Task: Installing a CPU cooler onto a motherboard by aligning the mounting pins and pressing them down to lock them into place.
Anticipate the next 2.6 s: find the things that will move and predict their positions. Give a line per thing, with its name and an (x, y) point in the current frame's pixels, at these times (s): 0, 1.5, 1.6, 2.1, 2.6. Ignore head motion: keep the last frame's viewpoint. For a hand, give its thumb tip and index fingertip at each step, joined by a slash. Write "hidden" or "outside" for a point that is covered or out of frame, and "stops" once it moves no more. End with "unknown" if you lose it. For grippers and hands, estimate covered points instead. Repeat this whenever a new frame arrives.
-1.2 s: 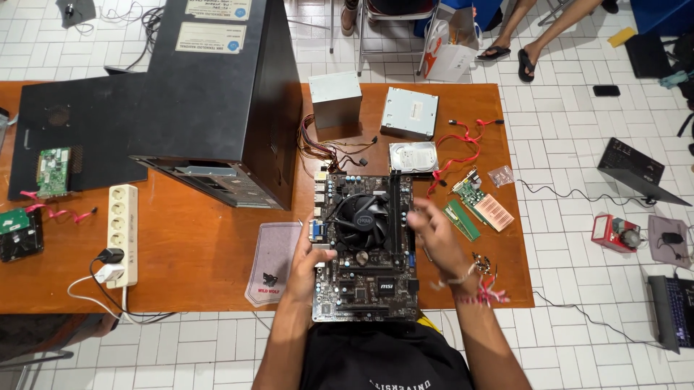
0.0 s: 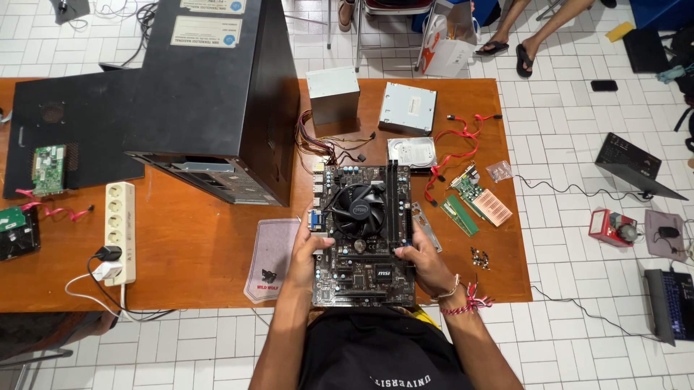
right hand: (395, 254)/(390, 217) (386, 255)/(387, 217) (385, 255)/(387, 217) (390, 256)/(391, 218) (445, 205)/(415, 208)

